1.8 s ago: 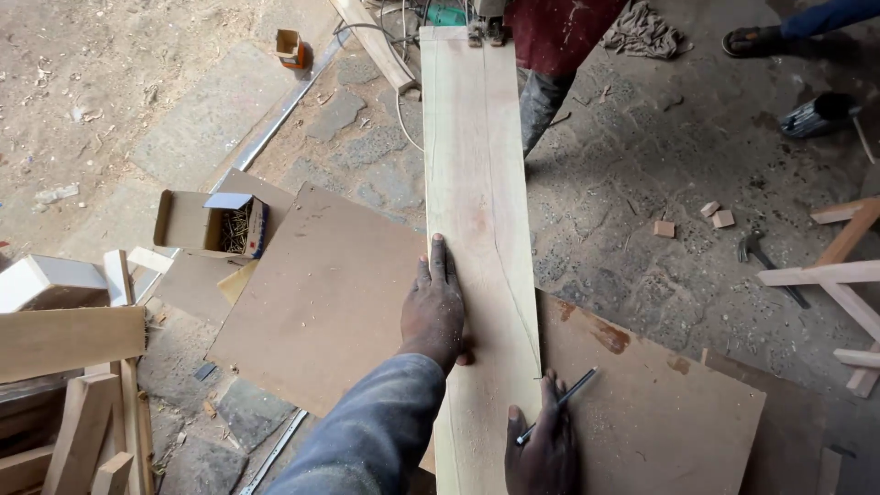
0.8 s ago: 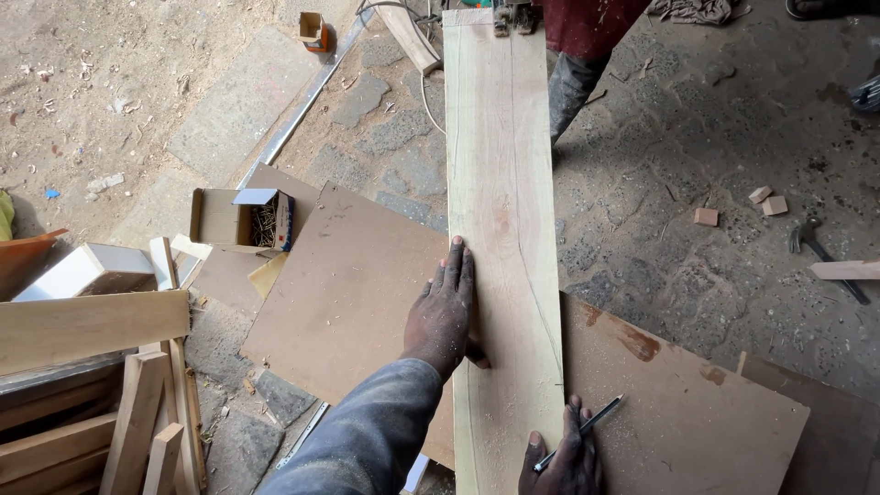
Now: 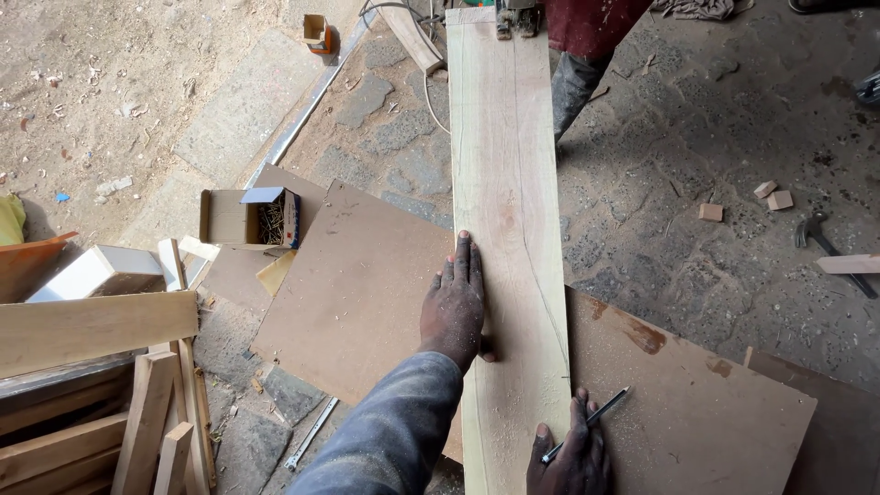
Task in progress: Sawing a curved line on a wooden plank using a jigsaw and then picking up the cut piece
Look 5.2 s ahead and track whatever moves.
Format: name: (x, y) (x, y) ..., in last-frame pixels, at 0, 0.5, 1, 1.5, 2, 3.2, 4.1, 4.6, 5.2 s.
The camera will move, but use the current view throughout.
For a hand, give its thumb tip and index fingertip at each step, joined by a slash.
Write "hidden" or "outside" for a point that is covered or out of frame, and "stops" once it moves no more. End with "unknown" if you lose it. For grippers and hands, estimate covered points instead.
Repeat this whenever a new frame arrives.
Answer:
left hand: (473, 330)/(472, 248) (487, 361)/(474, 249) (484, 365)/(472, 248) (485, 354)/(474, 248) (488, 366)/(471, 248) (508, 321)/(476, 277) stops

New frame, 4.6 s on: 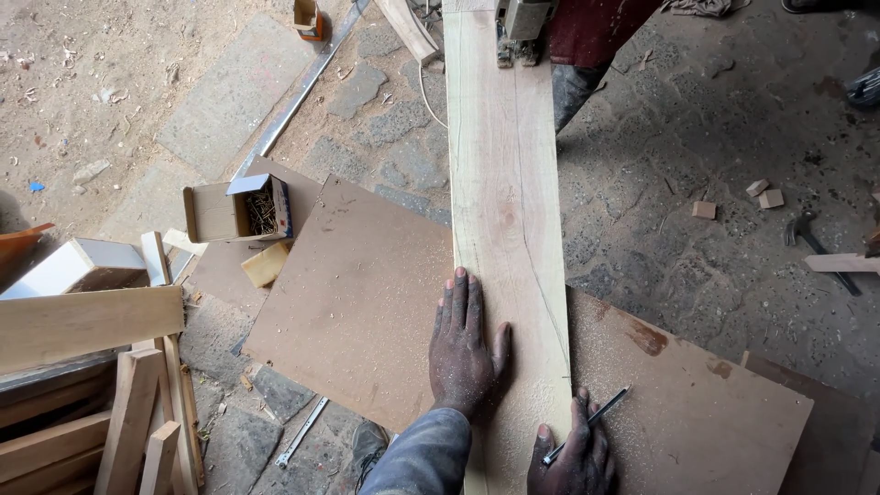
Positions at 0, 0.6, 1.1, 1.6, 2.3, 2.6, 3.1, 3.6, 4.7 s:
dark pencil: (586, 425) (586, 424) (584, 425) (581, 420) (571, 388) stops
right hand: (545, 424)/(582, 396) (544, 425)/(578, 396) (544, 426)/(578, 398) (515, 444)/(564, 395) (494, 426)/(551, 368) stops

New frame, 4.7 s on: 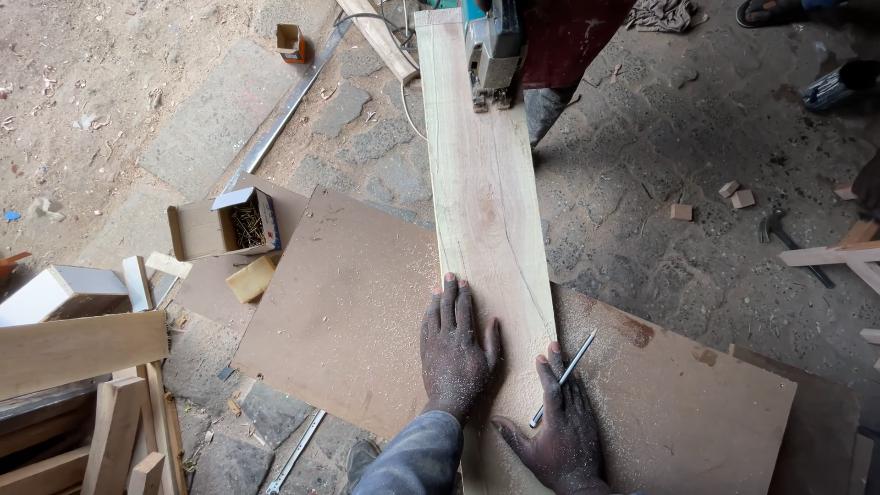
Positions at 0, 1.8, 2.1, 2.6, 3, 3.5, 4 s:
dark pencil: (564, 378) hidden outside outside stops
left hand: (492, 321)/(464, 284) (492, 404)/(464, 296) (476, 338)/(471, 295) (457, 371)/(473, 287) (455, 368)/(472, 287) (452, 383)/(471, 284) (455, 381)/(471, 285)

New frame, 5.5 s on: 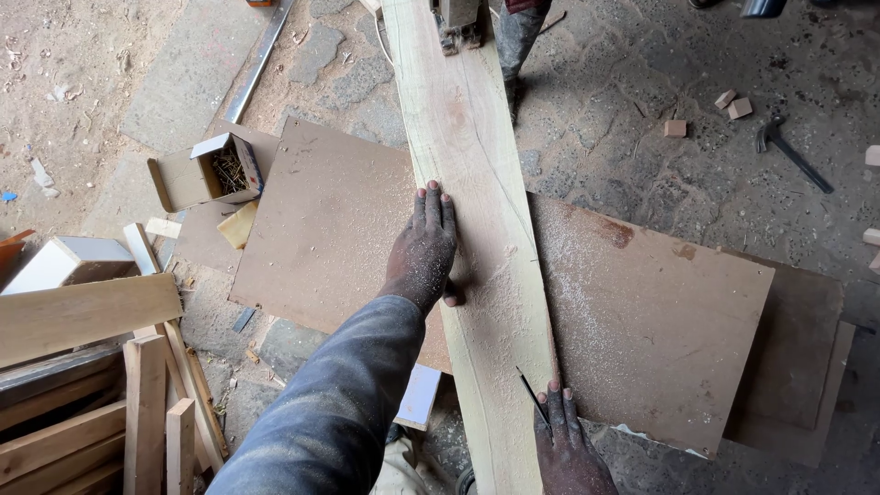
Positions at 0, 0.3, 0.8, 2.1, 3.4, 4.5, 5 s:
long pale wooden plank with pencil lines: (469, 172) (468, 171) (467, 171) (468, 170) (475, 186) (465, 195) (465, 190)
left hand: (442, 296)/(445, 198) (441, 280)/(445, 198) (439, 255)/(444, 198) (436, 266)/(441, 191) (460, 348)/(458, 287) (472, 386)/(452, 288) (457, 328)/(453, 286)
right hand: (546, 435)/(540, 398) (548, 434)/(539, 398) (545, 437)/(538, 399) (554, 452)/(533, 395) (558, 444)/(539, 396) outside/(536, 402) (545, 493)/(537, 394)

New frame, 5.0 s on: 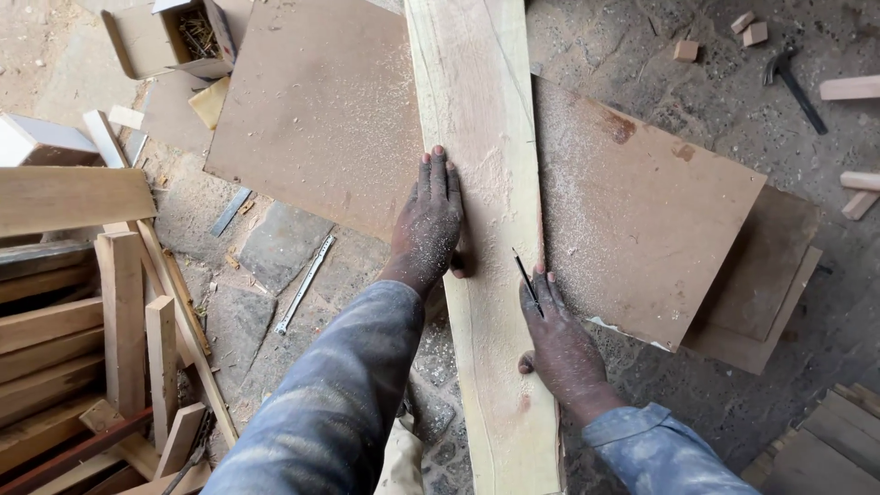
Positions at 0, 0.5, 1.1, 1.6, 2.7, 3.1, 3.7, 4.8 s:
long pale wooden plank with pencil lines: (472, 60) (476, 75) (481, 68) (481, 106) (476, 80) (473, 74) (471, 71) outside
dark pencil: (528, 282) (553, 284) (556, 282) (555, 284) (553, 282) (552, 282) (550, 281) (544, 177)
left hand: (451, 214)/(450, 170) (440, 213)/(449, 167) (476, 258)/(436, 216) (462, 260)/(439, 234) (458, 262)/(433, 237) (455, 262)/(432, 236) (454, 258)/(431, 234) (462, 209)/(432, 178)
right hand: (523, 371)/(524, 282) (523, 313)/(541, 280) (529, 313)/(541, 281) (528, 312)/(542, 279) (526, 315)/(538, 282) (525, 311)/(537, 278) (523, 310)/(536, 277) (515, 213)/(535, 178)

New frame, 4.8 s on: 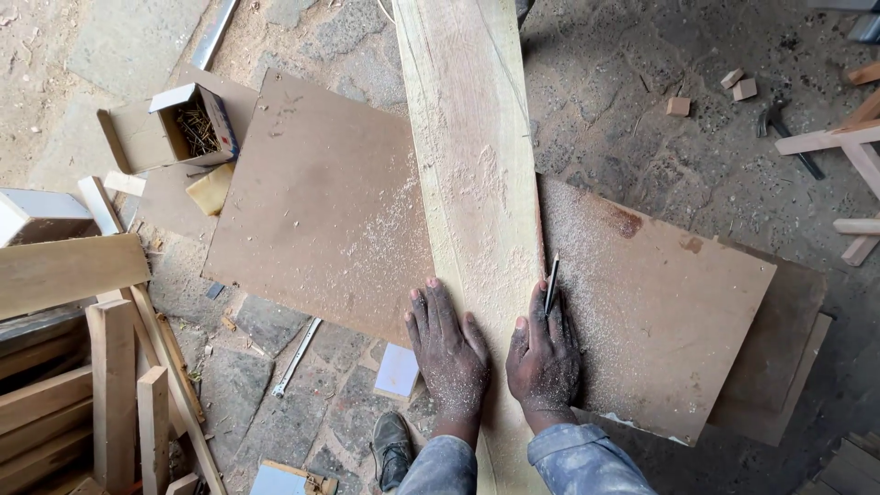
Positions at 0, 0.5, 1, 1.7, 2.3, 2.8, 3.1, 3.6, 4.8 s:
dark pencil: (551, 285) (553, 279) (553, 278) (551, 277) (552, 275) (553, 274) (553, 272) (552, 272) (571, 324)
right hand: (522, 321)/(542, 285) (524, 317)/(544, 281) (523, 315)/(543, 278) (524, 314)/(537, 275) (523, 311)/(544, 274) (524, 312)/(543, 275) (524, 310)/(540, 274) (525, 310)/(540, 273) (513, 345)/(559, 296)

